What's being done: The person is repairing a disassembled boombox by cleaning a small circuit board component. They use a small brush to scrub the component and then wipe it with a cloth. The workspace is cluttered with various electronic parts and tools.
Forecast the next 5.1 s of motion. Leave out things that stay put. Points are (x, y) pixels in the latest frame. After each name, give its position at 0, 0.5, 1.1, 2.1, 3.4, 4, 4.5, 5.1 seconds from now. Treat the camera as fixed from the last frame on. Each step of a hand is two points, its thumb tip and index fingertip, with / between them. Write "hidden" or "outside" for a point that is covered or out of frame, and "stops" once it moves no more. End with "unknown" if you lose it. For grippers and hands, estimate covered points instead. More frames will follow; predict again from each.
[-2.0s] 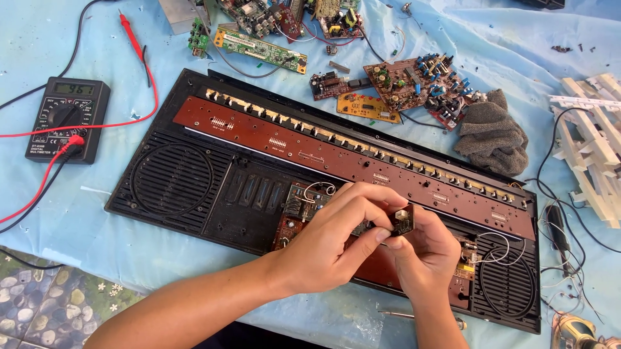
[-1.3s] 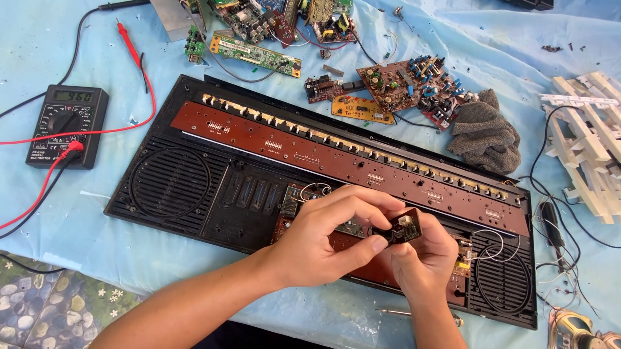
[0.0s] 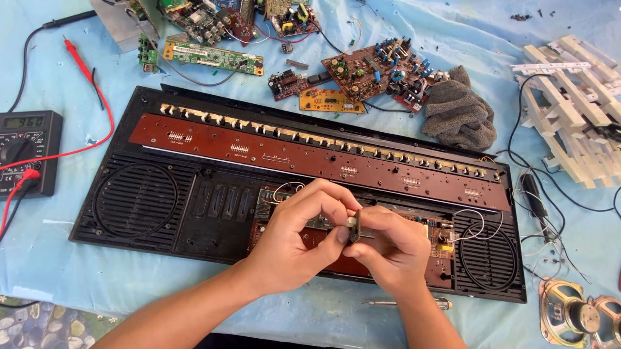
small green circuit board with connector: (354, 227) (355, 226) (366, 229) (362, 223) (376, 222) (364, 225) (366, 219) (362, 219)
left hand: (348, 236)/(340, 230) (347, 237)/(344, 232) (355, 241)/(353, 235) (348, 234)/(348, 227) (353, 238)/(361, 221) (349, 237)/(348, 229) (348, 230)/(351, 220) (348, 233)/(347, 225)
right hand: (344, 252)/(356, 222) (344, 248)/(354, 222) (350, 253)/(365, 224) (353, 248)/(359, 223) (368, 246)/(378, 217) (355, 249)/(359, 221) (361, 246)/(380, 226) (358, 245)/(371, 231)

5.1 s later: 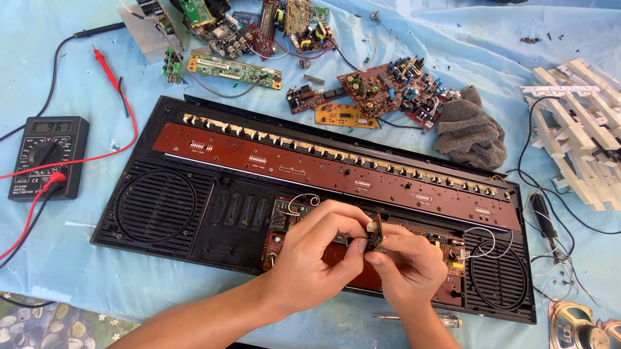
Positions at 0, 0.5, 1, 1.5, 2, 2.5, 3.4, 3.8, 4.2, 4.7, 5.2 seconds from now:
small green circuit board with connector: (375, 233) (375, 231) (372, 229) (365, 237) (366, 239) (377, 235) (387, 237) (380, 237) (377, 235) (377, 233) (376, 221)
left hand: (361, 246)/(361, 239) (365, 243)/(362, 238) (362, 240)/(364, 234) (368, 241)/(364, 242) (370, 247)/(369, 242) (374, 245)/(373, 244) (375, 253)/(376, 251) (374, 252)/(368, 246) (365, 247)/(365, 242) (369, 243)/(365, 212) (361, 232)/(361, 217)
right hand: (368, 258)/(382, 244) (371, 259)/(385, 245) (365, 251)/(377, 240) (358, 253)/(370, 244) (358, 255)/(372, 243) (368, 253)/(380, 241) (380, 260)/(392, 245) (377, 260)/(385, 245) (373, 259)/(381, 242) (384, 259)/(388, 243) (387, 238)/(388, 229)

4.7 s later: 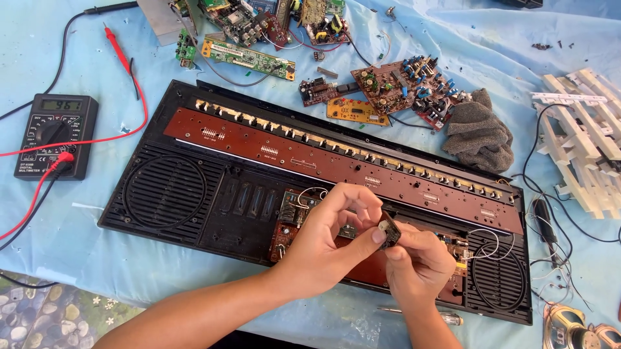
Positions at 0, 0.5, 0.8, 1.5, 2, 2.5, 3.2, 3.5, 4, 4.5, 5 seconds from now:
small green circuit board with connector: (388, 229) (387, 217) (381, 218) (375, 206) (374, 211) (372, 210) (376, 207) (379, 210) (380, 215) (377, 224) (376, 217)
left hand: (382, 239)/(380, 207) (374, 227)/(375, 212) (374, 225)/(367, 206) (370, 220)/(367, 216) (372, 221)/(368, 217) (366, 226)/(364, 222) (379, 224)/(374, 218) (381, 224)/(378, 223) (379, 224)/(382, 223) (371, 233)/(372, 232) (368, 233)/(370, 226)
right hand: (392, 255)/(397, 240) (394, 234)/(396, 225) (387, 232)/(391, 226) (378, 224)/(384, 214) (368, 234)/(379, 217) (366, 233)/(379, 215) (377, 223)/(381, 215) (378, 224)/(382, 218) (381, 227)/(385, 223) (375, 232)/(383, 230) (375, 229)/(382, 223)

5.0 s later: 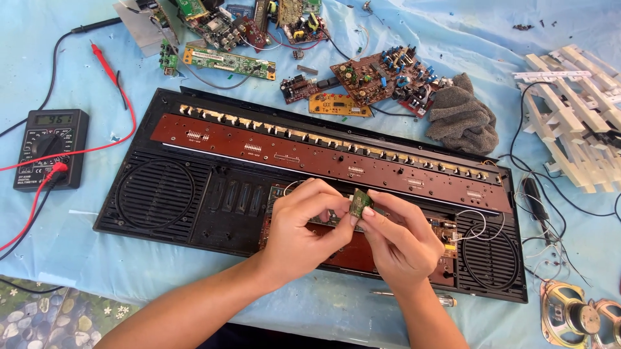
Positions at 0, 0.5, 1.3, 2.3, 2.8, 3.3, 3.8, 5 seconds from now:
small green circuit board with connector: (359, 205) (357, 201) (357, 198) (366, 201) (360, 200) (353, 192) (353, 189) (350, 193)
left hand: (351, 220)/(351, 212) (350, 219)/(344, 215) (351, 212)/(349, 195) (350, 214)/(352, 202) (349, 211)/(345, 206) (347, 207)/(343, 205) (348, 203)/(347, 194) (345, 204)/(346, 200)
right hand: (361, 217)/(366, 210) (361, 215)/(365, 210) (370, 212)/(373, 202) (372, 211)/(376, 214) (371, 215)/(370, 212) (359, 209)/(366, 204) (357, 208)/(363, 200) (352, 214)/(358, 195)

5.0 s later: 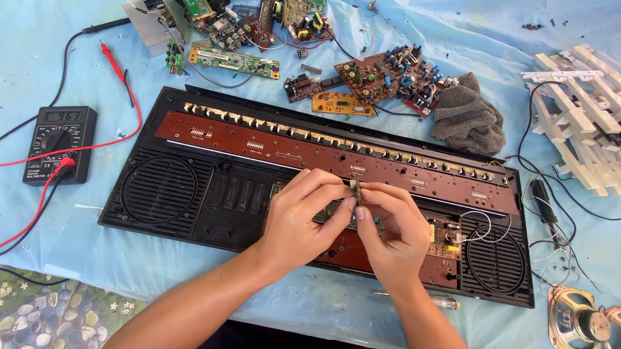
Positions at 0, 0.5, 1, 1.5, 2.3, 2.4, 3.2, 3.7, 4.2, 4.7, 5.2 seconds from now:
small green circuit board with connector: (356, 191) (358, 190) (366, 192) (369, 198) (363, 194) (361, 192) (354, 180) (351, 188) (356, 193) (362, 188) (353, 195)
left hand: (351, 202)/(351, 197) (347, 204)/(351, 195) (352, 206)/(357, 191) (353, 209)/(346, 205) (353, 206)/(340, 204) (350, 203)/(337, 195) (346, 198)/(348, 190) (345, 200)/(341, 199) (351, 198)/(350, 198) (353, 195)/(357, 192) (346, 208)/(349, 197)
right hand: (357, 212)/(363, 193) (360, 217)/(368, 199) (370, 218)/(376, 202) (385, 221)/(385, 206) (373, 211)/(375, 201) (371, 210)/(374, 200) (362, 199)/(367, 185) (356, 209)/(369, 188) (356, 207)/(362, 194) (362, 205)/(368, 194) (353, 215)/(360, 200)

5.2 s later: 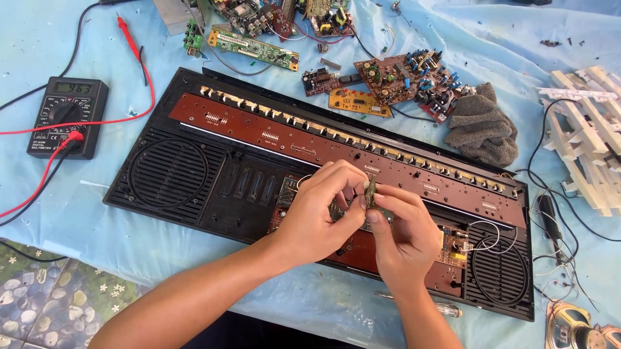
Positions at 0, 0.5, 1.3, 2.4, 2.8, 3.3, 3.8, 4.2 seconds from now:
small green circuit board with connector: (370, 194) (375, 189) (366, 196) (386, 192) (383, 192) (380, 186) stops
left hand: (364, 206)/(368, 195) (371, 203)/(371, 191) (363, 206)/(366, 197) (372, 210)/(375, 204) (370, 208)/(373, 201) (369, 200)/(372, 194) (368, 195)/(361, 184) (368, 195)/(369, 174)
right hand: (367, 214)/(375, 200) (372, 210)/(381, 198) (366, 217)/(375, 204) (385, 217)/(392, 204) (384, 217)/(388, 206) (385, 212)/(387, 199) (384, 209)/(384, 192) (387, 210)/(389, 198)

